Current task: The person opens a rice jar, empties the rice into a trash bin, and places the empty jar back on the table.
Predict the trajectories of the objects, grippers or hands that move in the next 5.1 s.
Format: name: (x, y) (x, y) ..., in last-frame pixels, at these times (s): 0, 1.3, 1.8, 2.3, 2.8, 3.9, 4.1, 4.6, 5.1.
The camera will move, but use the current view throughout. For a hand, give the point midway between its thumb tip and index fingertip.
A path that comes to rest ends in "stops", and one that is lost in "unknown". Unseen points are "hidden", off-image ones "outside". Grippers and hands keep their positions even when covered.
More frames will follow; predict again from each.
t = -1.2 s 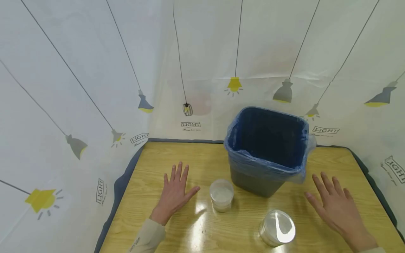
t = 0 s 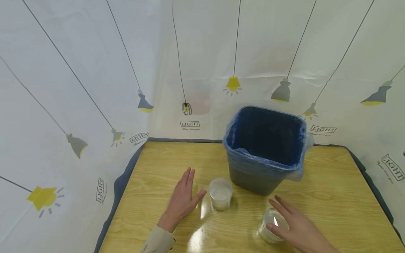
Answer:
clear plastic rice jar: (271, 228) (250, 208) (245, 201) (240, 200) (236, 200) (237, 209) (238, 208) (235, 204) (233, 196)
clear plastic jar lid: (276, 224) (267, 201) (260, 196) (255, 197) (250, 196) (249, 205) (250, 205) (249, 202) (249, 192)
left hand: (200, 177) (225, 191) (242, 201) (241, 196) (239, 196) (241, 204) (241, 203) (237, 198) (234, 192)
right hand: (265, 207) (255, 191) (249, 186) (244, 188) (240, 187) (240, 195) (241, 196) (242, 195) (242, 187)

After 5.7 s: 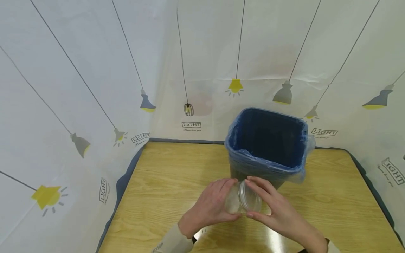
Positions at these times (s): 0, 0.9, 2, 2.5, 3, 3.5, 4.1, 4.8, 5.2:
clear plastic rice jar: (235, 198) (236, 194) (237, 191) (236, 190) (235, 191) (234, 191) (235, 189) (234, 190) (234, 187)
clear plastic jar lid: (250, 196) (251, 191) (251, 186) (250, 187) (250, 189) (249, 191) (251, 188) (257, 191) (283, 200)
left hand: (238, 195) (237, 191) (239, 186) (237, 185) (237, 187) (236, 186) (236, 185) stops
right hand: (244, 194) (247, 184) (249, 181) (245, 181) (246, 186) (246, 189) (245, 181) (251, 187) (276, 195)

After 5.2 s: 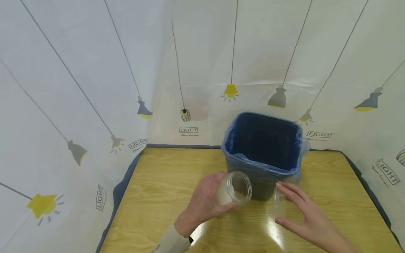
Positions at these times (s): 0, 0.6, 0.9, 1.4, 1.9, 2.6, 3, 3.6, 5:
clear plastic rice jar: (231, 190) (225, 186) (224, 185) (221, 185) (221, 185) (221, 184) (219, 181) (213, 173) (215, 137)
clear plastic jar lid: (279, 202) (305, 205) (311, 202) (314, 207) (315, 210) stops
left hand: (231, 187) (224, 183) (224, 182) (221, 181) (221, 181) (221, 181) (219, 177) (214, 170) (216, 138)
right hand: (273, 198) (294, 198) (301, 194) (305, 197) (304, 203) (306, 179) (302, 156) (293, 155) (292, 156)

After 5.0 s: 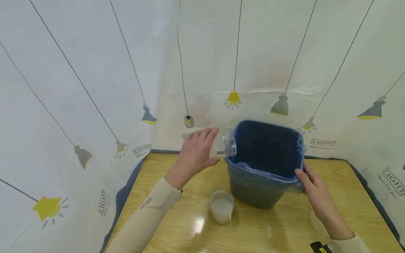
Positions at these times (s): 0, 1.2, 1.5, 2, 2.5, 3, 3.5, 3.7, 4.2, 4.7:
clear plastic rice jar: (217, 143) (229, 144) (231, 144) (231, 143) (231, 143) (232, 143) (233, 144) (233, 144) (232, 144) (229, 144)
left hand: (219, 144) (227, 142) (228, 141) (229, 139) (229, 138) (229, 137) (230, 137) (229, 137) (230, 137) (225, 139)

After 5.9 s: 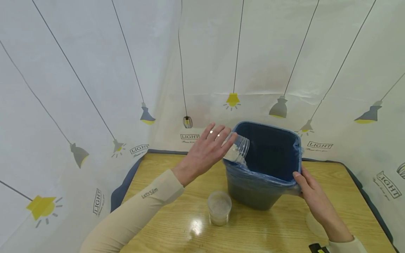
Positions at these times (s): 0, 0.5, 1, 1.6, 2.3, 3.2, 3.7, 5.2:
clear plastic rice jar: (231, 145) (231, 145) (233, 145) (234, 146) (237, 147) (243, 150) (241, 150) (237, 148)
left hand: (226, 139) (226, 138) (226, 140) (227, 140) (231, 142) (236, 143) (233, 144) (229, 141)

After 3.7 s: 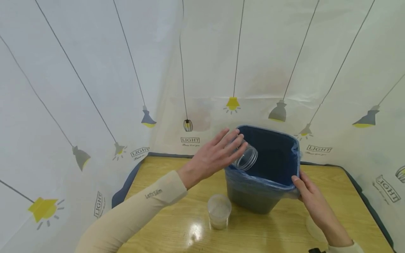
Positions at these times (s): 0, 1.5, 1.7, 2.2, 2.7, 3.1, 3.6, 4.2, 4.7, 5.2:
clear plastic rice jar: (240, 153) (236, 151) (235, 150) (232, 151) (223, 150) (212, 152) (198, 157) (181, 176) (171, 188) (170, 194)
left hand: (233, 147) (229, 144) (229, 144) (226, 145) (217, 148) (210, 153) (197, 157) (185, 172) (176, 184) (173, 191)

